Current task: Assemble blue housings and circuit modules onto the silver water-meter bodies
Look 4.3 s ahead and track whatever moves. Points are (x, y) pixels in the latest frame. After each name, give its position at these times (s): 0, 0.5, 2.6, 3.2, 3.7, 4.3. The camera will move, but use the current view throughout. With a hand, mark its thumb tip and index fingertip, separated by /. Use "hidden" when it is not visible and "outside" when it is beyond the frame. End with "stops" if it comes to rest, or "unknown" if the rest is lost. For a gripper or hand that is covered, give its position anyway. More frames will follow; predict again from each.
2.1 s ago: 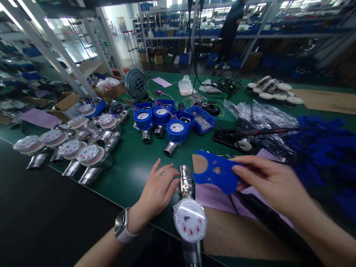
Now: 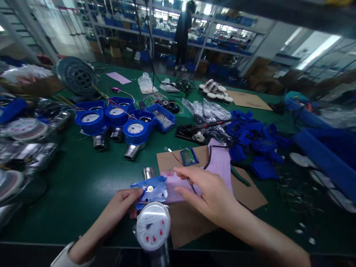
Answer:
flat blue base plate: (149, 191) (150, 191) (155, 191) (158, 191) stops
black electric screwdriver: hidden (221, 192) (161, 183) (166, 158) (166, 148) (184, 140)
left hand: (146, 188)/(140, 205) (120, 193)/(125, 186) (153, 196)/(151, 180) (156, 193)/(157, 179) (158, 193)/(159, 182) (156, 194)/(156, 177)
right hand: (179, 187)/(175, 173) (231, 206)/(222, 186) (170, 167)/(180, 147) (142, 171)/(144, 153) (137, 170)/(141, 156) (170, 148)/(173, 134)

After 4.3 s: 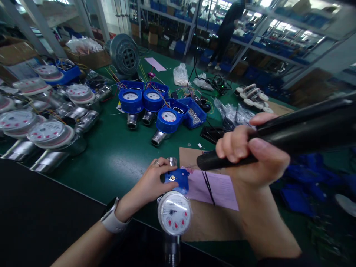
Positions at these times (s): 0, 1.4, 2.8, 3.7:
flat blue base plate: (176, 179) (179, 182) (169, 184) (169, 184)
black electric screwdriver: (278, 139) (254, 174) (217, 129) (261, 191)
left hand: (178, 183)/(179, 168) (177, 176)/(177, 174) (182, 235)/(174, 198) (160, 215)/(163, 193)

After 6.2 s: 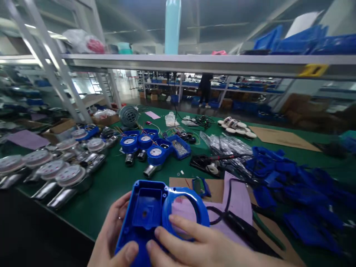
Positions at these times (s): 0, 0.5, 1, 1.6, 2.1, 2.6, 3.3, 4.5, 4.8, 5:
blue plastic meter housing: (162, 217) (124, 221) (123, 205) (113, 192) (140, 201) (143, 201) (157, 209) (156, 224) (156, 223) (157, 221)
left hand: (137, 240)/(132, 198) (116, 204)/(119, 208) (112, 197)/(116, 197) (121, 191)/(125, 188) (125, 177)/(130, 183) (129, 176)/(135, 183) (150, 195)/(154, 198) (147, 200)/(148, 193) stops
right hand: outside (154, 195)/(152, 199) (144, 211)/(142, 217) (132, 199)/(130, 217) (132, 204)/(137, 208) (152, 190)/(151, 190) (163, 189)/(167, 178) (168, 200)/(168, 192) (167, 197)/(166, 193) (167, 193)/(164, 193)

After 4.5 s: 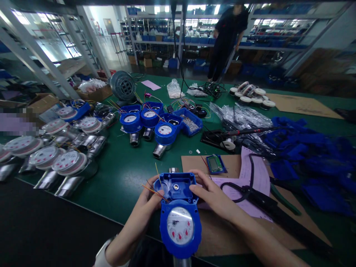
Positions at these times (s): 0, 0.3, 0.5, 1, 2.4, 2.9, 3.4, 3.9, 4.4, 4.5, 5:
silver water meter with white dial: (180, 225) (180, 225) (180, 225) (180, 228) (187, 229) (182, 230) stops
left hand: (165, 187)/(162, 177) (164, 187)/(163, 178) (164, 185)/(163, 178) (160, 188)/(157, 180) (170, 200)/(165, 181) (169, 194)/(164, 177) (168, 196)/(163, 179) (166, 196)/(158, 180) (171, 212)/(161, 189) (170, 210)/(160, 190) (174, 204)/(164, 190)
right hand: (188, 185)/(185, 175) (187, 182)/(183, 175) (187, 178)/(181, 176) (184, 172)/(176, 176) (189, 180)/(182, 180) (188, 182)/(179, 178) (187, 180)/(178, 180) (184, 181)/(179, 173) (184, 198)/(183, 175) (191, 193)/(188, 175) (218, 188)/(212, 178)

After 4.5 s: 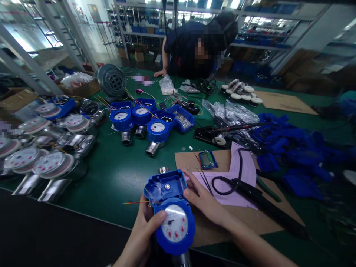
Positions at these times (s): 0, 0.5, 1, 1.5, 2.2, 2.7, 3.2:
black tweezers: (206, 182) (206, 174) (166, 177) (162, 177) (163, 181) (164, 181) (164, 177)
left hand: (164, 207)/(154, 187) (167, 201)/(158, 187) stops
right hand: (185, 189)/(182, 171) (210, 183)/(204, 173) (168, 184)/(164, 182) (164, 183)/(163, 182) (166, 187)/(162, 185) (166, 187)/(162, 187) (164, 185)/(165, 184)

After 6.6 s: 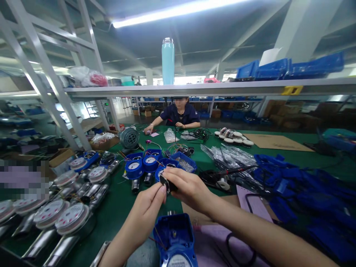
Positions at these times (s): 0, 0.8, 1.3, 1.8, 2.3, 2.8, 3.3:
black and white module with wires: (167, 182) (163, 176) (165, 183) stops
left hand: (166, 188)/(163, 205) (159, 177)/(161, 175) (161, 184)/(162, 184) stops
right hand: (171, 187)/(162, 177) (187, 160)/(187, 160) (184, 167)/(187, 166) (183, 162)/(182, 162) (171, 182)/(174, 184) stops

